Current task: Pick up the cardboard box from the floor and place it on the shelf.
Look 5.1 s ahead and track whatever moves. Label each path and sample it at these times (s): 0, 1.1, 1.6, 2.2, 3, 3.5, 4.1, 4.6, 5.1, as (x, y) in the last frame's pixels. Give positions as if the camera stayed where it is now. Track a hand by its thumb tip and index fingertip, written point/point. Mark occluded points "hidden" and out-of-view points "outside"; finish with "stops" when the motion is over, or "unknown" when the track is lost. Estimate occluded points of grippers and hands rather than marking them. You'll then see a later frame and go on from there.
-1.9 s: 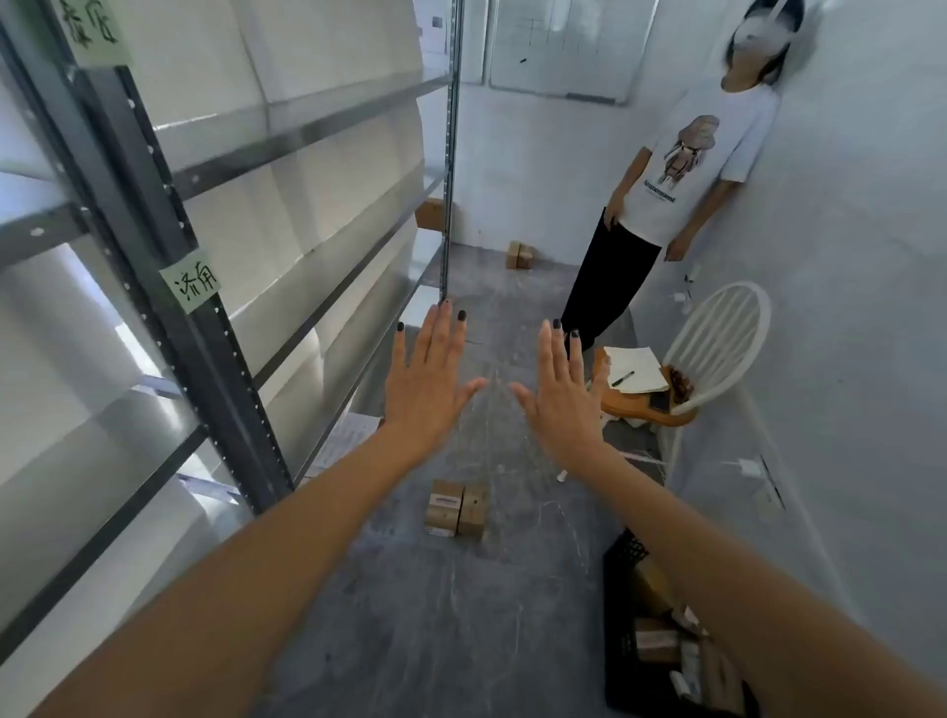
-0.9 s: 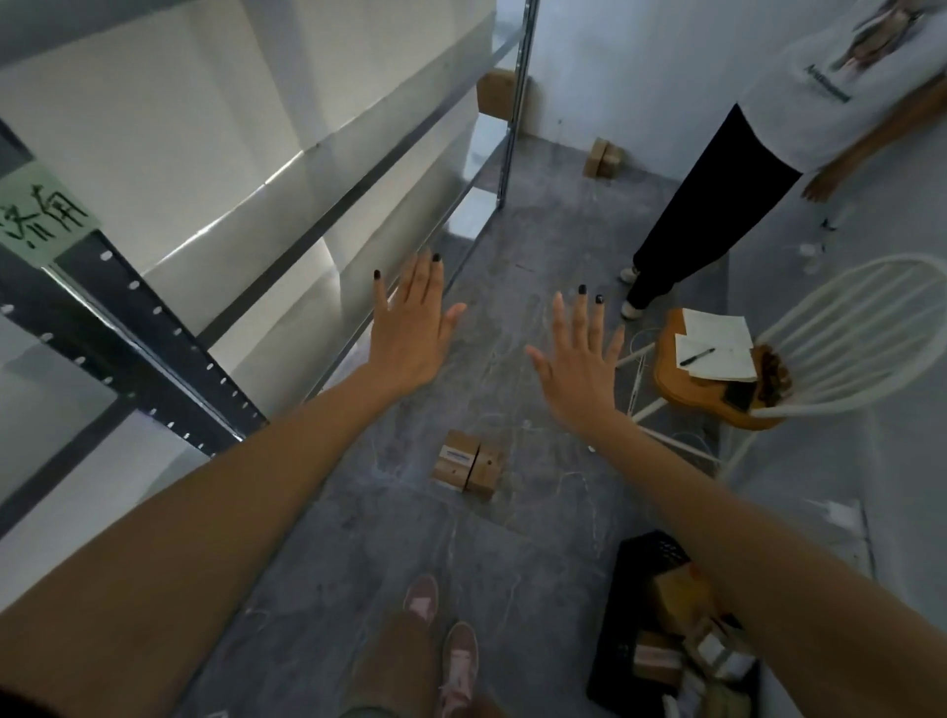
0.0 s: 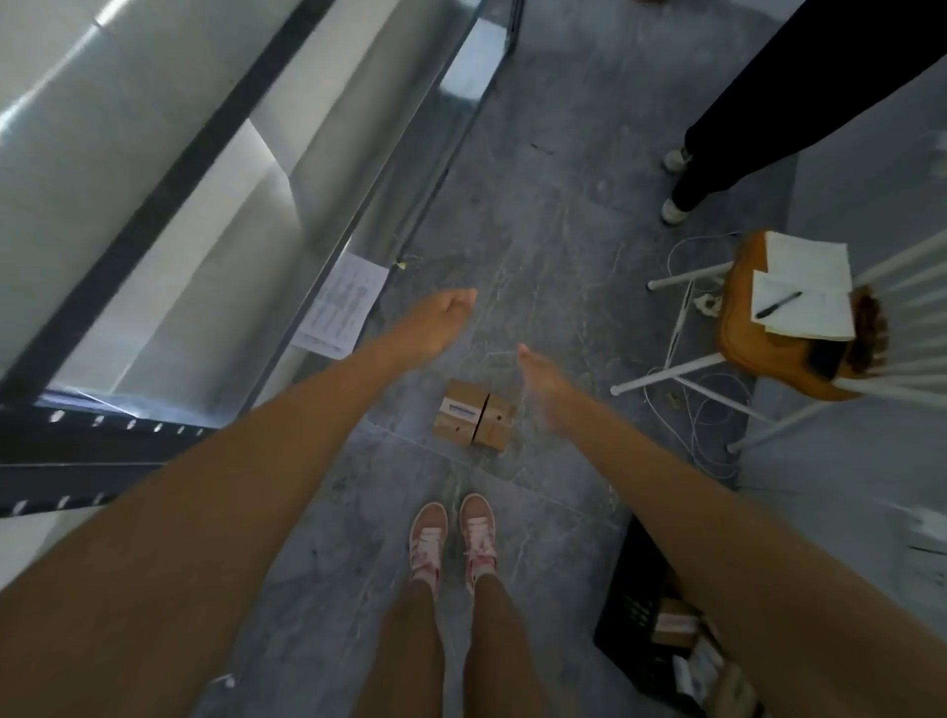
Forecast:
cardboard box with white tape and green note: (460, 412) (462, 408) (460, 411) (478, 361) outside hidden hidden hidden hidden
left hand: (474, 296)/(470, 296) (464, 416)/(442, 402) (436, 415)/(439, 415) (461, 376)/(455, 370) outside unknown
right hand: (520, 346)/(521, 355) (476, 411)/(485, 414) (471, 419)/(478, 416) (508, 377)/(500, 359) outside unknown

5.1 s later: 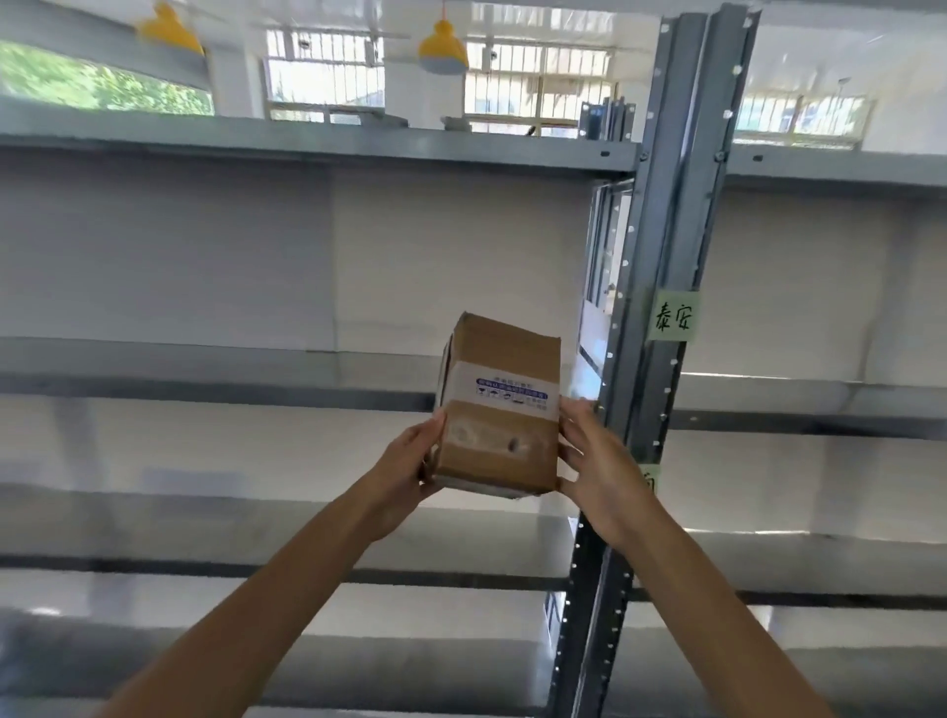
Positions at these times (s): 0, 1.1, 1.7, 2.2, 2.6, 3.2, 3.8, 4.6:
cardboard box with white tape and green note: (497, 406) (278, 363) (166, 351) (174, 320) (161, 307) (102, 297) (98, 285) (104, 286)
left hand: (443, 410)/(462, 415) (228, 376)/(261, 386) (125, 371)/(144, 371) (141, 335)/(131, 330) (122, 319)/(124, 319) (56, 311)/(76, 300) (29, 306)/(121, 316) (83, 311)/(80, 300)
right hand: (572, 396)/(538, 392) (321, 344)/(303, 340) (143, 365)/(207, 337) (148, 350)/(229, 306) (148, 333)/(210, 298) (73, 312)/(164, 301) (86, 299)/(147, 285) (93, 329)/(128, 289)

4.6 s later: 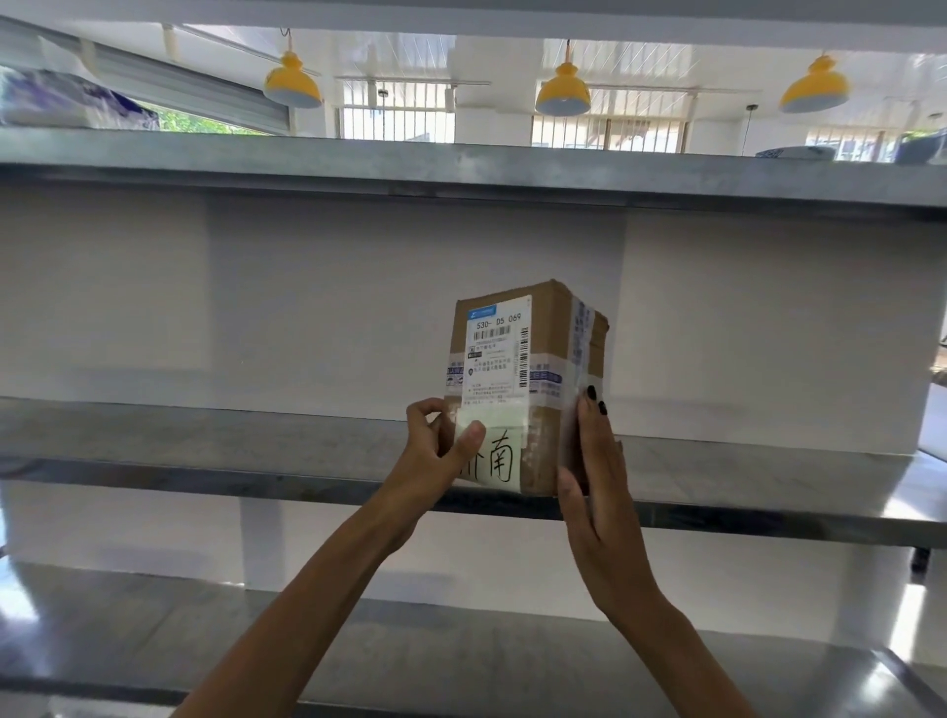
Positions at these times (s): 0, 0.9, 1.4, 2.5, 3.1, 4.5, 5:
cardboard box with white tape and green note: (525, 388) (520, 403) (506, 423) (378, 403) (212, 408) outside outside
left hand: (474, 419)/(450, 399) (447, 427)/(454, 410) (440, 454)/(446, 408) (299, 430)/(312, 399) (109, 432)/(151, 401) outside outside
right hand: (562, 465)/(588, 399) (576, 453)/(578, 410) (562, 463)/(565, 424) (451, 439)/(434, 396) (275, 437)/(276, 401) outside outside

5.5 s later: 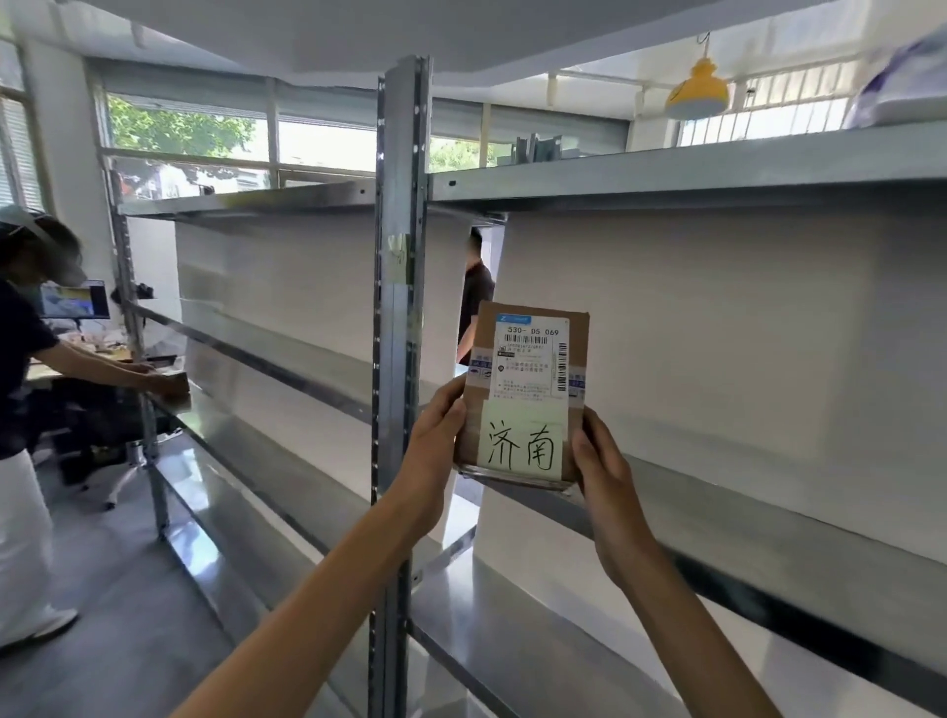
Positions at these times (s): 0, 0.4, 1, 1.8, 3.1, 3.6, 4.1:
cardboard box with white tape and green note: (524, 395) (494, 380) (518, 374) (461, 365) (442, 402) (471, 412) (474, 402)
left hand: (460, 400)/(481, 379) (436, 385)/(453, 365) (466, 384)/(480, 357) (412, 375)/(433, 350) (423, 364)/(431, 379) (454, 372)/(472, 393) (452, 361)/(467, 379)
right hand: (571, 424)/(558, 399) (534, 410)/(534, 383) (556, 412)/(556, 379) (494, 407)/(504, 375) (479, 397)/(483, 392) (498, 395)/(499, 397) (490, 385)/(506, 386)

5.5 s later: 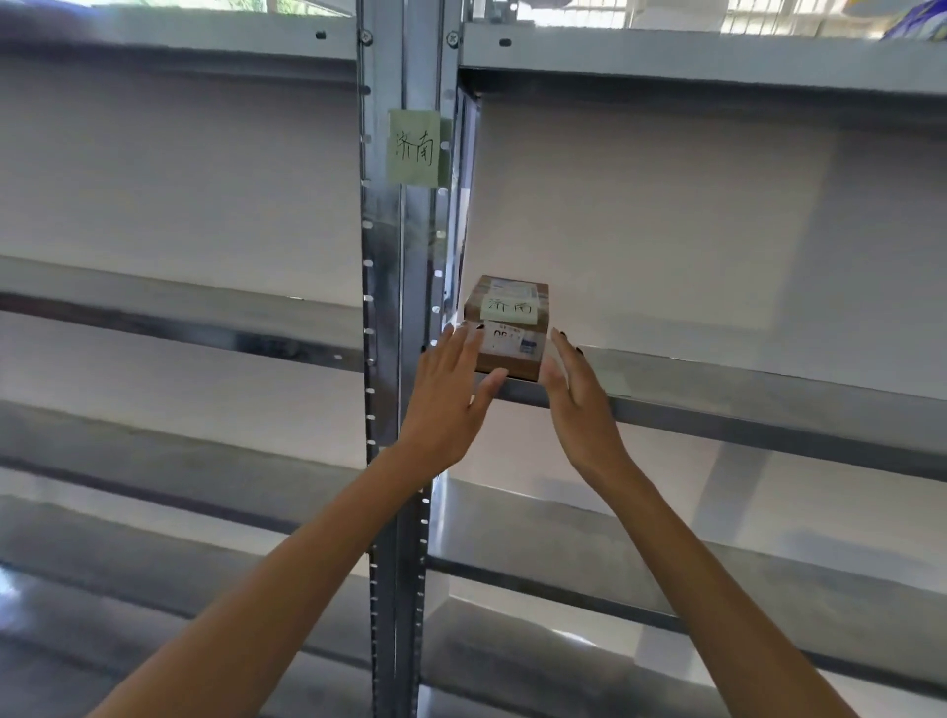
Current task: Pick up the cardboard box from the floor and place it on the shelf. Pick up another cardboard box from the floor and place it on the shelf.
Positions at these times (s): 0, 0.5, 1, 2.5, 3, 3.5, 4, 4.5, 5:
left hand: (501, 371)/(479, 325) (620, 370)/(603, 315) (894, 411)/(864, 344) outside outside unknown
right hand: (543, 353)/(548, 321) (651, 378)/(664, 340) (939, 425)/outside unknown

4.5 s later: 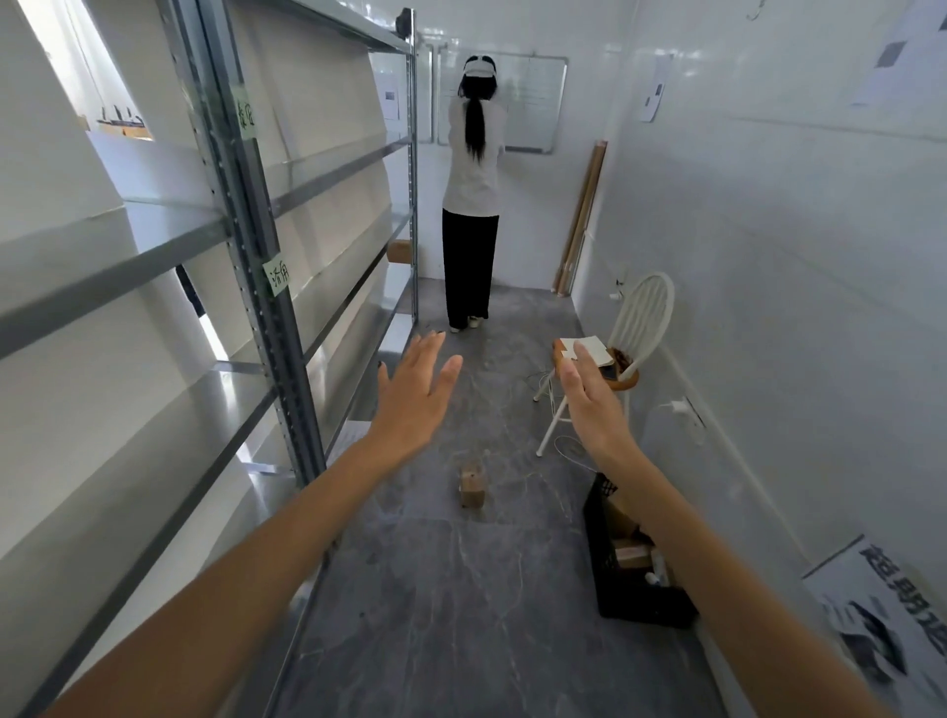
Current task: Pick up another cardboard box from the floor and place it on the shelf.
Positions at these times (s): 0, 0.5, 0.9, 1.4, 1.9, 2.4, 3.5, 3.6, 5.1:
small cardboard box with red print: (472, 487) (472, 487) (472, 487) (472, 487) (472, 487) (472, 487) (472, 487) (472, 487) (461, 353)
left hand: (455, 358)/(442, 329) (443, 331)/(437, 312) (478, 290)/(470, 276) (506, 279)/(497, 269) (518, 269)/(509, 259) (487, 286)/(482, 283) (474, 341)/(469, 349) (470, 359)/(467, 369) (449, 335)/(451, 342)
right hand: (567, 357)/(577, 337) (533, 313)/(542, 301) (534, 283)/(541, 276) (562, 278)/(565, 276) (548, 277)/(551, 278) (523, 282)/(521, 296) (495, 345)/(496, 352) (492, 362)/(492, 369) (479, 345)/(472, 337)

